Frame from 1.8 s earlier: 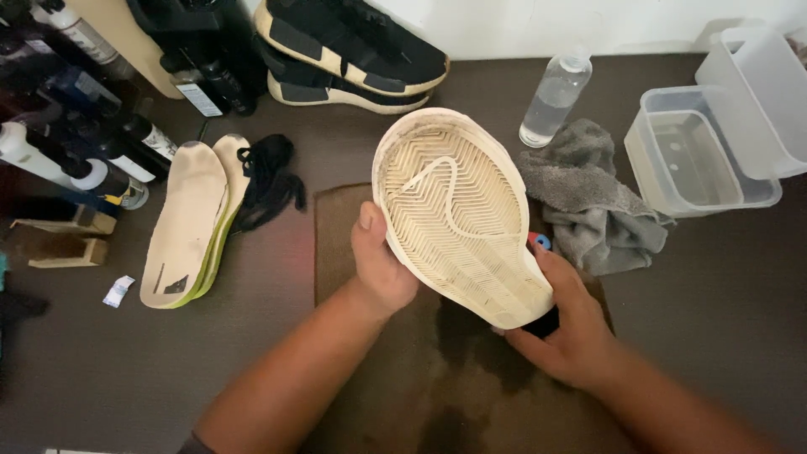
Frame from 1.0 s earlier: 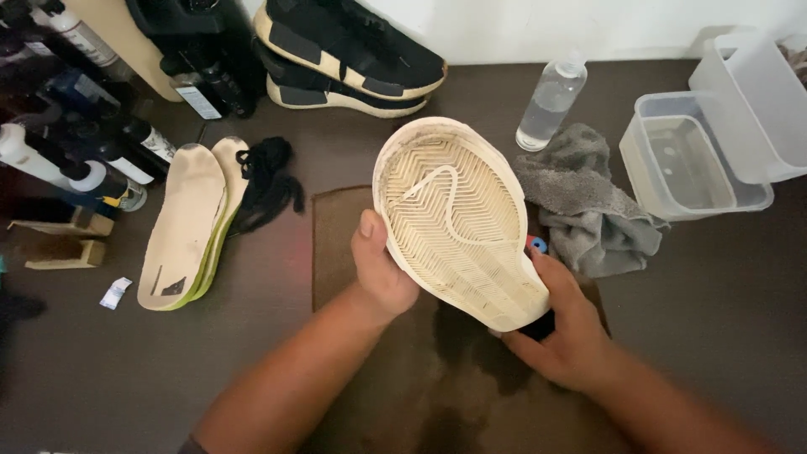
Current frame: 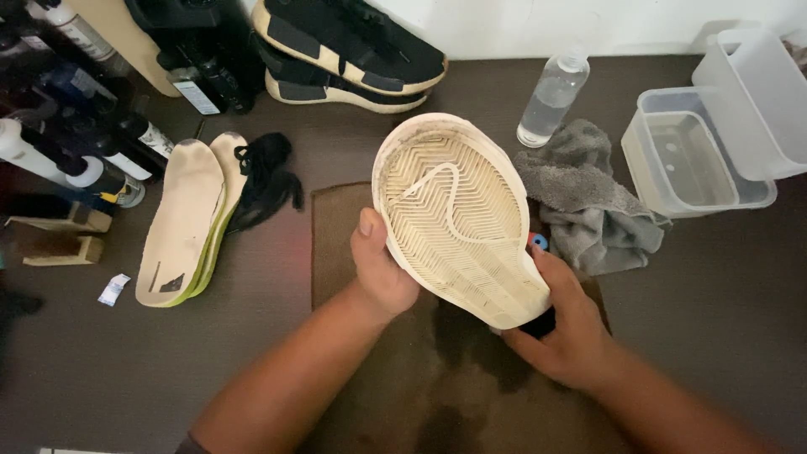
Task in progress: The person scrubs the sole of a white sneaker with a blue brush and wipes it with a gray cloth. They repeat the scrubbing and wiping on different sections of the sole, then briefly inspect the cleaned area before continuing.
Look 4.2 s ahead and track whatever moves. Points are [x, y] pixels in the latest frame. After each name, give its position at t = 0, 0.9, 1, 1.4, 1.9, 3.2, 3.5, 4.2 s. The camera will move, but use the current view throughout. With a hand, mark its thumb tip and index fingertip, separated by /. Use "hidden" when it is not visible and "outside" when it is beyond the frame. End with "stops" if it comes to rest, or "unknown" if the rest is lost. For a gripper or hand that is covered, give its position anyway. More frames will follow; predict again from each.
sneaker with white sole: [459, 223] [502, 260] [503, 260] [500, 258] [497, 258] [494, 283] [426, 274] [427, 349]
left hand: [384, 226]/[389, 250] [436, 311]/[504, 200] [436, 310]/[504, 199] [432, 305]/[504, 198] [432, 304]/[504, 199] [428, 355]/[499, 202] [370, 187]/[382, 210] [484, 245]/[490, 234]
right hand: [502, 329]/[537, 250] [507, 328]/[534, 272] [508, 326]/[530, 271] [505, 327]/[526, 270] [504, 329]/[532, 268] [489, 359]/[499, 297] [499, 397]/[501, 318] [524, 256]/[523, 227]

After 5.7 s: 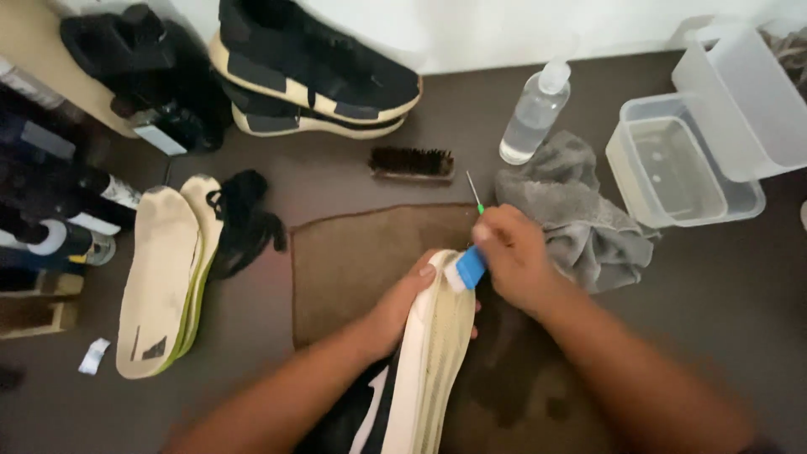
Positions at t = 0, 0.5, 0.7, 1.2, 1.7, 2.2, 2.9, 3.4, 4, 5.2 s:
blue and red scrub brush: [477, 259] [481, 299] [484, 292] [494, 258] [482, 336] [485, 303] [477, 347] [487, 293] [486, 292] [482, 275]
left hand: [445, 270]/[468, 248] [446, 275]/[471, 277] [448, 275]/[475, 277] [454, 280]/[476, 280] [455, 282]/[476, 282] [453, 279]/[479, 282] [463, 294]/[474, 298] [454, 281]/[478, 274] [456, 284]/[478, 288] [450, 277]/[477, 269]
right hand: [483, 228]/[478, 243] [466, 250]/[480, 260] [477, 248]/[486, 254] [484, 232]/[495, 245] [470, 275]/[474, 284] [475, 253]/[490, 265] [465, 279]/[468, 286] [476, 248]/[492, 258] [477, 244]/[491, 256] [478, 230]/[491, 244]

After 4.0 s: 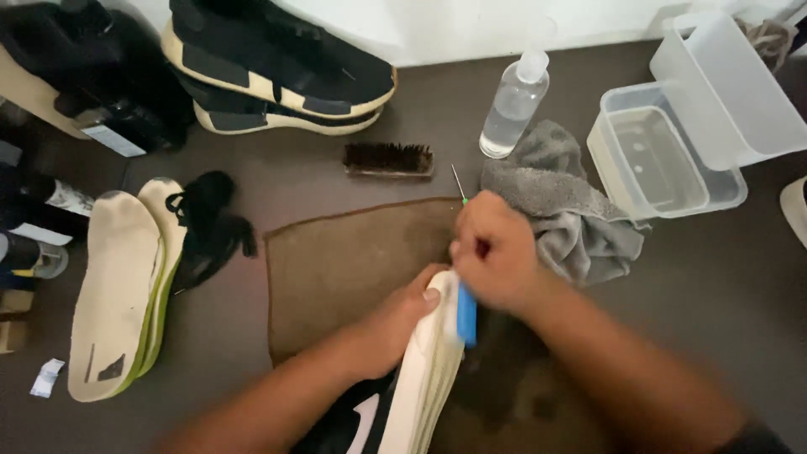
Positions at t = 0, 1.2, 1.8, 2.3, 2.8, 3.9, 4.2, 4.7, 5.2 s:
blue and red scrub brush: [468, 299] [465, 280] [469, 265] [454, 318] [457, 300] [464, 258] [459, 268] [438, 373] [465, 256]
left hand: [438, 289]/[461, 292] [431, 281]/[459, 271] [429, 285]/[458, 282] [427, 286]/[457, 279] [425, 285]/[449, 292] [418, 276]/[450, 266] [417, 269]/[448, 269] [433, 265]/[463, 272] [430, 279]/[458, 264]
right hand: [459, 245]/[473, 258] [460, 230]/[473, 245] [461, 223]/[476, 238] [438, 258]/[457, 273] [454, 248]/[466, 261] [452, 227]/[465, 237] [447, 233]/[461, 246] [425, 278]/[442, 300] [455, 224]/[470, 241]

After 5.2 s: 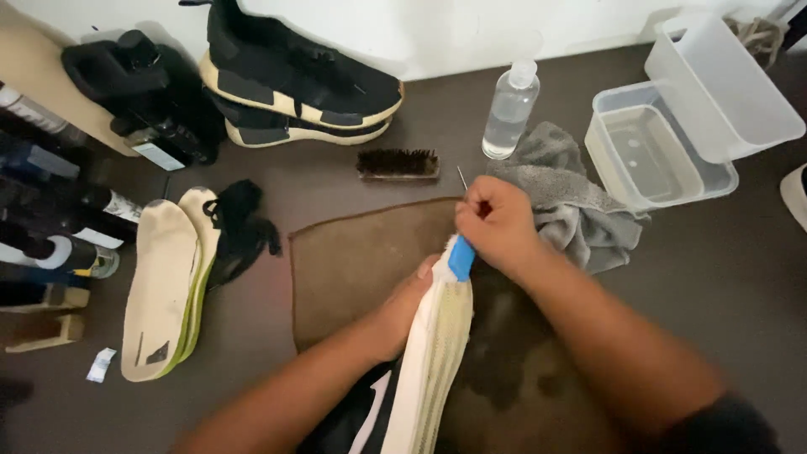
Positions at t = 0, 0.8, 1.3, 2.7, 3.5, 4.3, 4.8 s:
blue and red scrub brush: [464, 247] [454, 326] [462, 277] [471, 257] [513, 311] [515, 344] [515, 344]
gray cloth: [564, 201] [564, 201] [564, 201] [564, 201] [564, 201] [564, 201] [541, 193]
right hand: [453, 218]/[467, 234] [428, 259]/[450, 269] [453, 232]/[464, 246] [451, 227]/[465, 238] [527, 289]/[536, 293] [552, 294]/[560, 260] [548, 220]/[554, 164]

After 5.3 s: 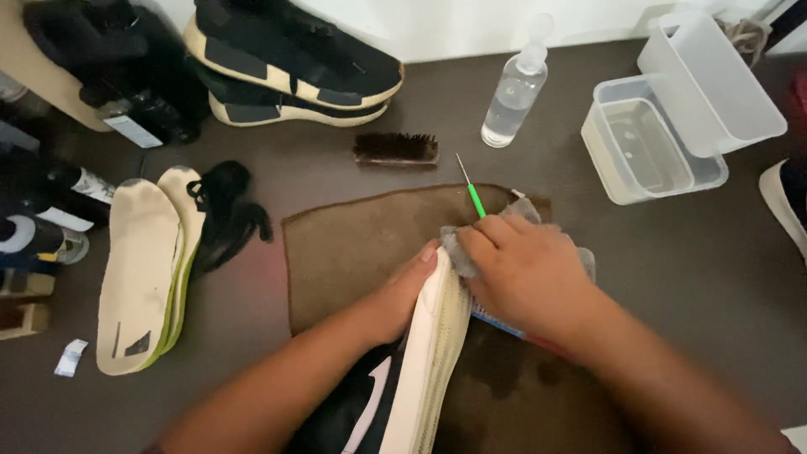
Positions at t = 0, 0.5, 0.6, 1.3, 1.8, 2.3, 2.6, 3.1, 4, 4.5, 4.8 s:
sneaker with white sole: [403, 361] [401, 369] [402, 368] [398, 361] [409, 351] [410, 352] [410, 352] [414, 352] stops
gray cloth: [514, 240] [502, 236] [500, 235] [496, 302] [558, 250] [509, 244] [515, 247] [518, 242] [524, 244] [504, 239] [525, 242]
left hand: [434, 244]/[467, 245] [432, 252]/[467, 251] [427, 250]/[463, 249] [438, 253]/[464, 265] [430, 248]/[458, 259] [437, 244]/[467, 249] [432, 245]/[459, 249] [438, 242]/[467, 257] [436, 252]/[464, 263] [427, 249]/[445, 270] [447, 248]/[470, 271]
right hand: [477, 273]/[469, 238] [458, 298]/[445, 269] [456, 305]/[442, 276] [432, 404]/[424, 399] [594, 268]/[610, 224] [498, 272]/[501, 230] [475, 282]/[467, 277] [477, 271]/[458, 260] [487, 273]/[479, 263] [482, 266]/[469, 248] [532, 235]/[518, 206]

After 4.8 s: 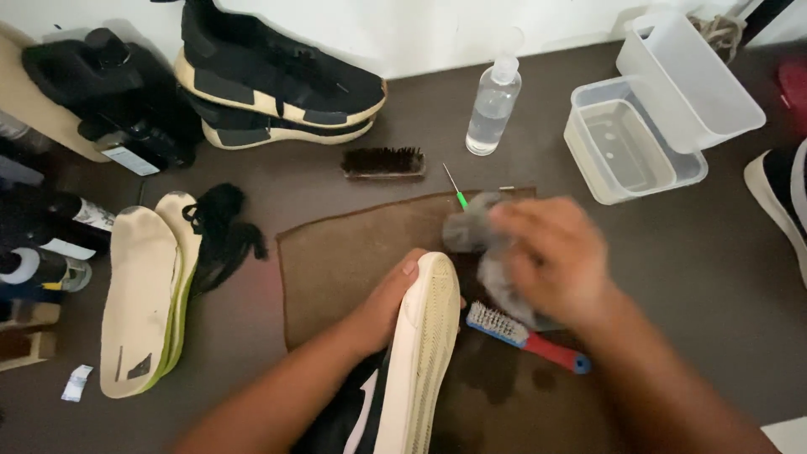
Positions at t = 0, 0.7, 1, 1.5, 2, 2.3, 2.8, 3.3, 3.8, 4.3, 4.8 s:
blue and red scrub brush: [527, 339] [527, 339] [525, 338] [557, 244] [446, 255] [458, 242] [462, 255] [459, 290] [454, 297] [453, 308] [456, 280]
gray cloth: [502, 252] [535, 188] stops
left hand: [426, 263]/[450, 283] [410, 278]/[443, 272] [423, 301]/[450, 270] [420, 303]/[452, 265] [419, 301]/[446, 253] [420, 294]/[450, 265] [423, 289]/[451, 266] [424, 291]/[449, 263] stops
right hand: [509, 246]/[493, 218] [513, 267]/[526, 243] [524, 363]/[539, 338] [545, 262]/[552, 239] [439, 227]/[456, 240] [447, 220]/[465, 227] [452, 226]/[465, 239] [452, 251]/[455, 262] [445, 245]/[463, 253] [446, 245]/[456, 257] [442, 235]/[462, 246]

